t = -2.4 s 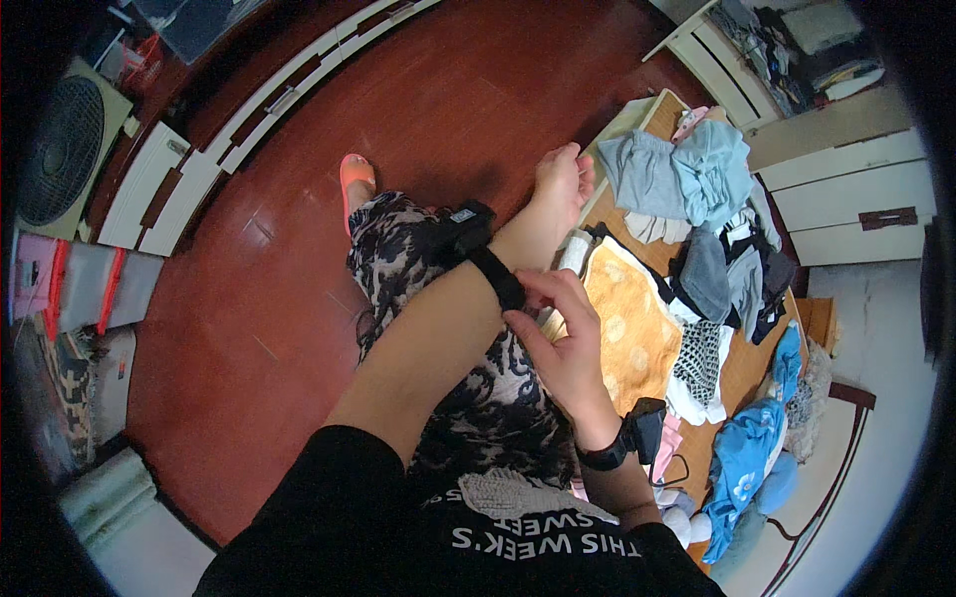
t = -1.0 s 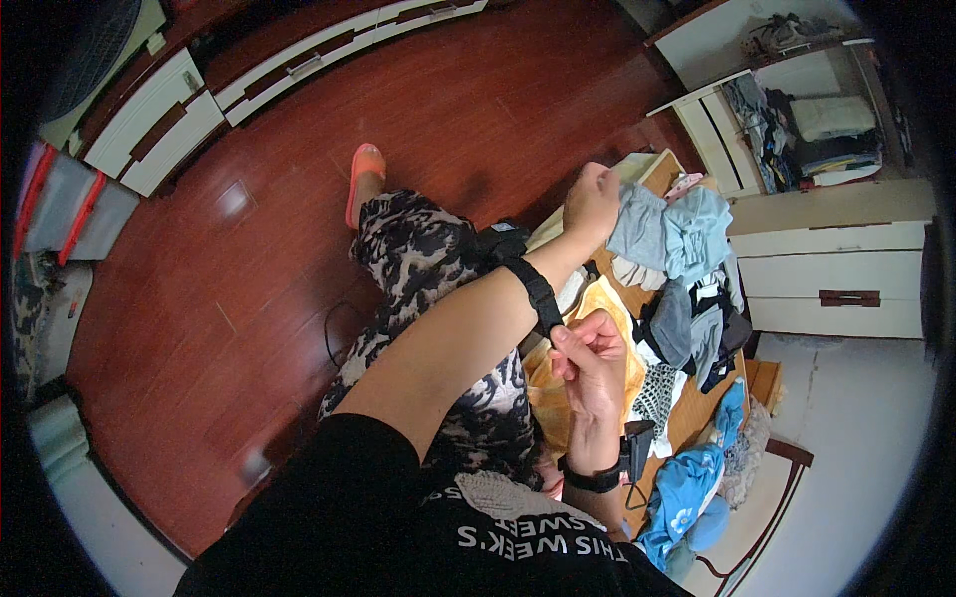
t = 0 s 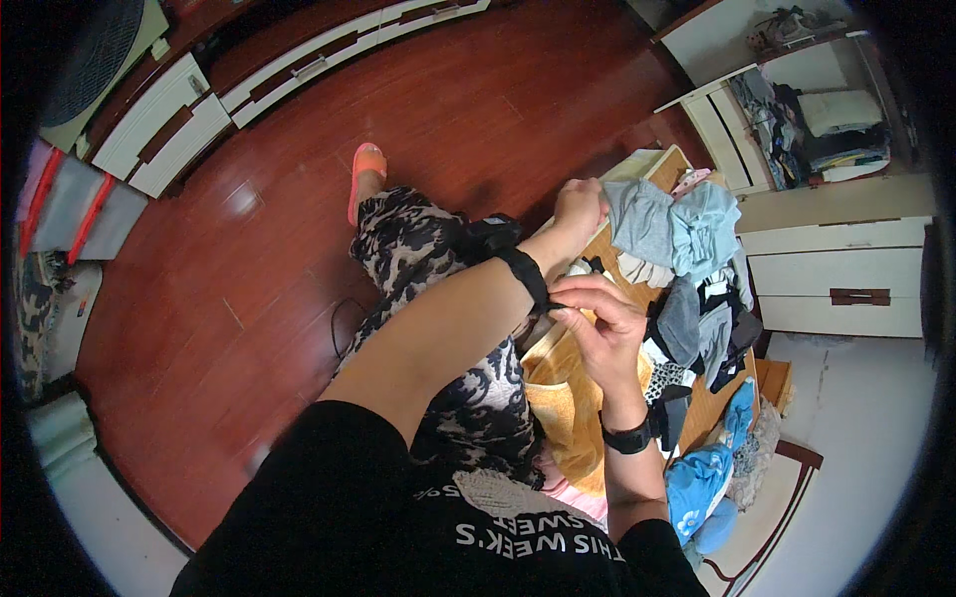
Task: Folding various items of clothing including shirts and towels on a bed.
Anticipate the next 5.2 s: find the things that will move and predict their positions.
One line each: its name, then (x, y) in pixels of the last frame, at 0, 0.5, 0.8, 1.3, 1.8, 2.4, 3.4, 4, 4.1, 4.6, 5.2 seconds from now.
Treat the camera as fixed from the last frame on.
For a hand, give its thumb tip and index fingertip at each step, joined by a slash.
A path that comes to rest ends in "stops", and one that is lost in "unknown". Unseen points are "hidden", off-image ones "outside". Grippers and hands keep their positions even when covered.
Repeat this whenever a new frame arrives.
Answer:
left hand: (595, 180)/(597, 188) (598, 208)/(589, 206) (595, 239)/(601, 248) (607, 194)/(613, 205) (608, 170)/(614, 179) (635, 230)/(634, 224) (619, 285)/(623, 279) (623, 420)/(628, 405) (627, 427)/(634, 408) (621, 436)/(634, 412) (593, 415)/(607, 407)
right hand: (559, 312)/(558, 303) (593, 243)/(591, 240) (581, 223)/(586, 220) (575, 279)/(578, 267) (547, 302)/(551, 292) (548, 316)/(562, 309) (538, 347)/(543, 351) (685, 289)/(681, 292) (688, 284)/(685, 285) (722, 301)/(720, 306) (636, 303)/(642, 304)

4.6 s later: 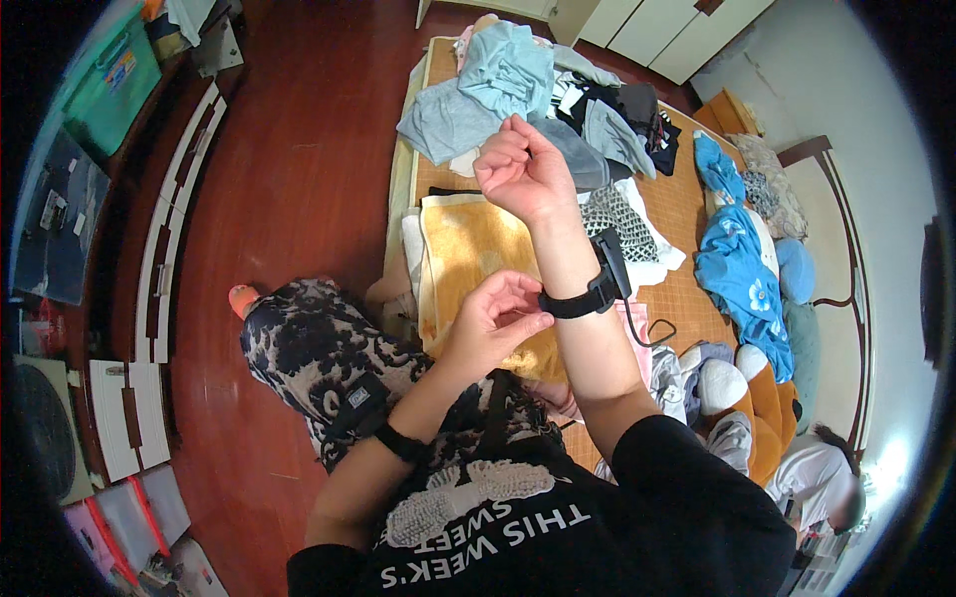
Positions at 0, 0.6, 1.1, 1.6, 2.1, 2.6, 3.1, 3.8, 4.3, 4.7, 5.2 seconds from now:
left hand: (548, 320)/(538, 290) (517, 322)/(523, 303) (526, 321)/(527, 308) (544, 344)/(553, 320) (546, 352)/(550, 308) (555, 339)/(563, 307) (542, 327)/(549, 311) (529, 320)/(535, 301) (545, 326)/(541, 295) (539, 312)/(540, 295) (514, 295)/(529, 288)
right hand: (516, 117)/(517, 123) (388, 228)/(394, 223) (407, 203)/(419, 199) (390, 282)/(398, 265) (443, 163)/(440, 177) (542, 117)/(543, 125) (478, 137)/(483, 139) (391, 215)/(395, 211) (502, 110)/(492, 114) (503, 106)/(497, 113) (412, 189)/(418, 203)

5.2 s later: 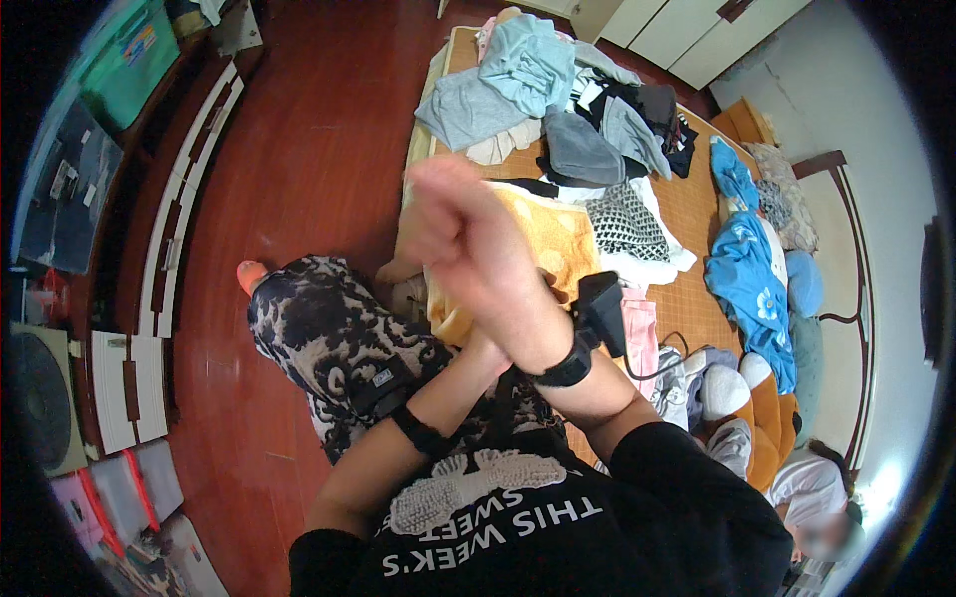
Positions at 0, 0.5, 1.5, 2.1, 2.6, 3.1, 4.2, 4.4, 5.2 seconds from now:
left hand: (527, 282)/(542, 276) (521, 272)/(548, 263) (565, 373)/(595, 343) (561, 400)/(588, 370) (572, 367)/(587, 353) (580, 327)/(583, 311) (572, 331)/(561, 302) (572, 314)/(556, 270) (567, 310)/(555, 278)
right hand: (438, 163)/(443, 176) (475, 130)/(483, 160) (361, 451)/(357, 440) (393, 528)/(388, 515) (403, 433)/(401, 420) (629, 126)/(607, 143) (511, 106)/(510, 116) (465, 147)/(470, 149) (451, 186)/(453, 188)

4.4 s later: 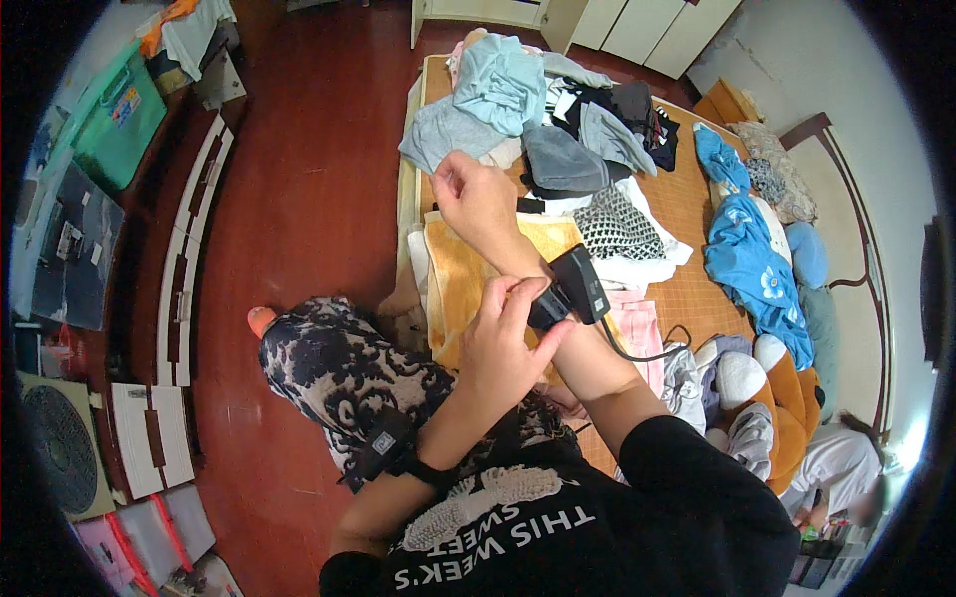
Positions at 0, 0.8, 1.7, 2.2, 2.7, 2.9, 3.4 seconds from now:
yellow polka-dot towel: (485, 275) (485, 275) (485, 275) (485, 275) (485, 275) (485, 275) (513, 275)
left hand: (563, 326)/(540, 285) (559, 322)/(543, 293) (477, 384)/(469, 357) (461, 397)/(458, 385) (469, 386)/(471, 369) (466, 367)/(464, 353) (469, 347)/(474, 311)
right hand: (441, 178)/(446, 179) (437, 216)/(438, 218) (598, 346)/(603, 318) (625, 349)/(621, 316) (554, 395)/(546, 342) (588, 376)/(575, 333) (642, 294)/(638, 290)

